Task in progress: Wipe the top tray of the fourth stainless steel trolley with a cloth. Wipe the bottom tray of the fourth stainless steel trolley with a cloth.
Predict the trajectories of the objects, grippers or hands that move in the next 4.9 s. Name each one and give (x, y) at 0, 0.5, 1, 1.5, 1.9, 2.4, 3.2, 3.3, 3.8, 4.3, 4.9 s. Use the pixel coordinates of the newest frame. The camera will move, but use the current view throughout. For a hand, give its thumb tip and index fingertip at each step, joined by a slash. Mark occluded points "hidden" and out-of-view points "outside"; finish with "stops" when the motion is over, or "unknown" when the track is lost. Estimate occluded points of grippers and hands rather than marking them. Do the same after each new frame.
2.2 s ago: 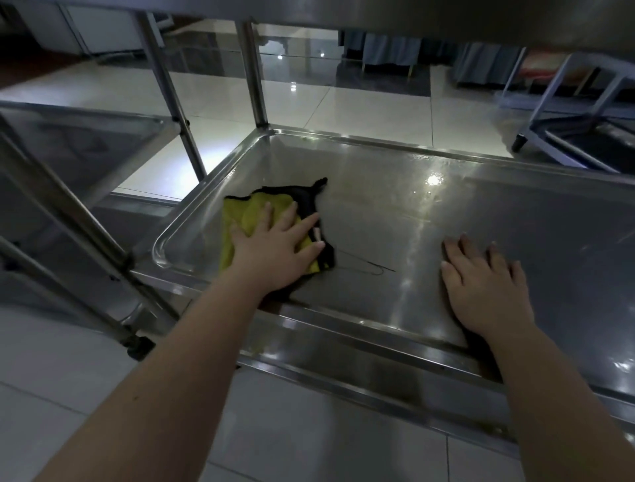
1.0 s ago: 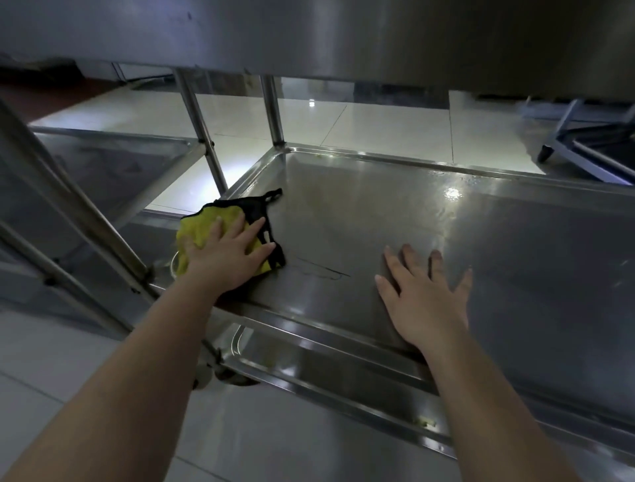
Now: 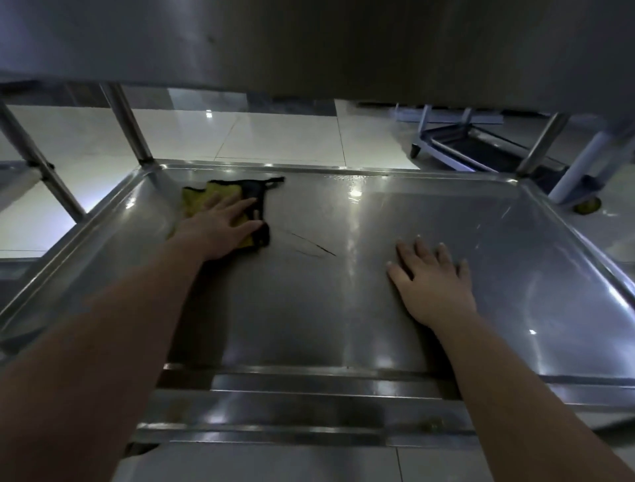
yellow and black cloth: (226, 212) (352, 226) (232, 212) (129, 218) (129, 220) (225, 211) (296, 306) (283, 315) hidden hidden hidden
left hand: (260, 221)/(252, 197) (394, 243)/(391, 219) (268, 216)/(261, 195) (174, 218)/(162, 200) (175, 220)/(164, 200) (268, 214)/(258, 192) (259, 338)/(276, 284) (243, 341)/(242, 283) unknown
right hand: (393, 262)/(399, 237) (389, 265)/(396, 240) (384, 260)/(391, 235) (379, 260)/(384, 237) (279, 259)/(287, 230) (286, 244)/(303, 213) (307, 270)/(324, 261) (301, 275)/(320, 263) unknown

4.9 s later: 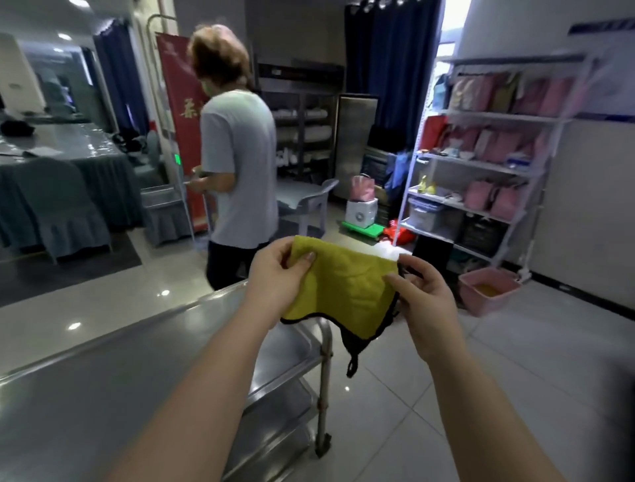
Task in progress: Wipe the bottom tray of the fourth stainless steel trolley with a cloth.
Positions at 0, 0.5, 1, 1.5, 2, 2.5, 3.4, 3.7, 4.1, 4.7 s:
yellow and black cloth: (342, 292) (465, 243) (404, 222) (341, 199) (282, 196) (206, 194) (103, 254) (67, 268) (60, 308) (63, 424)
left hand: (312, 251)/(315, 244) (440, 211)/(439, 204) (382, 205)/(382, 205) (321, 191)/(319, 190) (268, 196)/(267, 193) (191, 197)/(188, 192) (112, 264)/(110, 262) (85, 278)/(82, 273) (90, 307)/(91, 305) (90, 409)/(91, 413)
right hand: (387, 277)/(393, 259) (497, 241)/(504, 216) (425, 214)/(428, 210) (353, 190)/(353, 186) (286, 186)/(285, 183) (206, 185)/(205, 182) (74, 250)/(69, 247) (34, 269)/(30, 260) (23, 318)/(18, 317) (30, 449)/(30, 461)

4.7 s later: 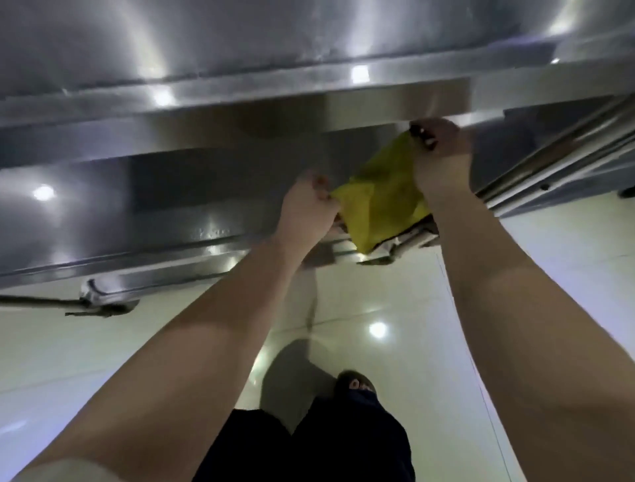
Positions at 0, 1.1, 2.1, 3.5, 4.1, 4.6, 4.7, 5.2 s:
yellow and black cloth: (384, 194) (356, 160) (382, 179) (334, 176) (286, 192) (181, 222) (170, 225) (102, 210)
left hand: (341, 202)/(337, 188) (247, 146)/(248, 123) (246, 148)/(248, 124) (145, 210)/(140, 182) (124, 214)/(122, 187) (114, 218)/(118, 189) (125, 217)/(125, 187) (126, 198)/(98, 169)
right hand: (419, 140)/(413, 131) (309, 163)/(315, 129) (342, 177)/(351, 144) (293, 171)/(303, 144) (245, 197)/(254, 165) (129, 240)/(124, 202) (143, 218)/(135, 188) (187, 202)/(195, 169)

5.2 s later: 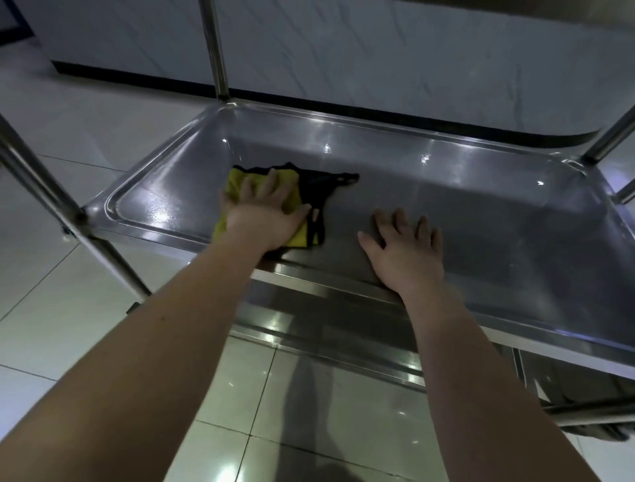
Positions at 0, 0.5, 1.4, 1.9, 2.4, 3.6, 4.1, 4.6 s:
yellow and black cloth: (275, 208) (341, 215) (226, 199) (188, 194) (271, 223) (425, 269) (436, 270) (485, 239)
left hand: (307, 205)/(293, 174) (378, 220)/(378, 188) (258, 191)/(246, 166) (219, 188)/(206, 161) (306, 222)/(299, 190) (473, 284)/(460, 248) (425, 284)/(374, 260) (449, 239)/(434, 216)
right hand: (363, 231)/(378, 207) (382, 237)/(393, 207) (333, 208)/(341, 186) (321, 211)/(337, 185) (322, 212)/(333, 188) (427, 216)/(414, 214) (415, 230)/(427, 206) (516, 221)/(522, 206)

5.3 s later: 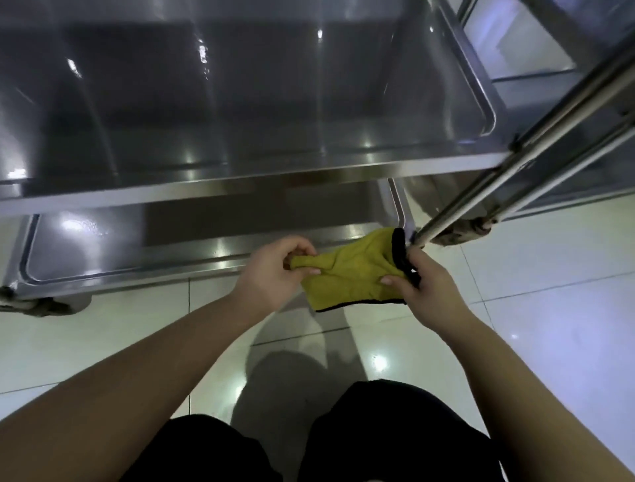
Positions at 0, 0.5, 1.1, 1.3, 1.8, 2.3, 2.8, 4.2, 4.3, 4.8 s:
yellow and black cloth: (356, 268) (362, 226) (377, 210) (365, 202) (345, 202) (309, 208) (363, 188) (378, 210) (379, 211) (258, 221)
left hand: (317, 273)/(316, 257) (330, 220)/(327, 210) (300, 223)/(296, 200) (287, 221)/(285, 197) (285, 220)/(277, 198) (273, 220)/(273, 202) (272, 212)/(268, 192) (253, 214)/(251, 193) (240, 219)/(239, 198) (196, 227)/(191, 207)
right hand: (382, 278)/(391, 267) (380, 205)/(384, 190) (344, 216)/(354, 192) (330, 206)/(343, 183) (320, 218)/(321, 186) (278, 216)/(278, 192) (330, 187)/(340, 169) (351, 214)/(359, 196) (349, 214)/(358, 195) (227, 235)/(229, 212)

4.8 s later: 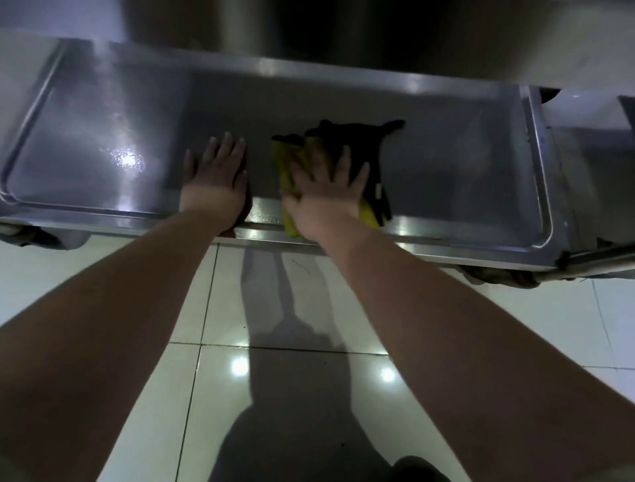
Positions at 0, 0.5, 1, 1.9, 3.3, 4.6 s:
yellow and black cloth: (330, 179) (463, 160) (306, 158) (242, 165) (182, 176) (102, 161)
left hand: (241, 168)/(239, 139) (239, 172)/(239, 139) (231, 174)/(230, 139) (215, 160)/(207, 130) (227, 194)/(221, 157) (138, 181)/(132, 145)
right hand: (283, 189)/(291, 158) (417, 161)/(437, 136) (273, 168)/(272, 137) (248, 158)/(235, 133) (255, 192)/(248, 157) (209, 174)/(209, 142)

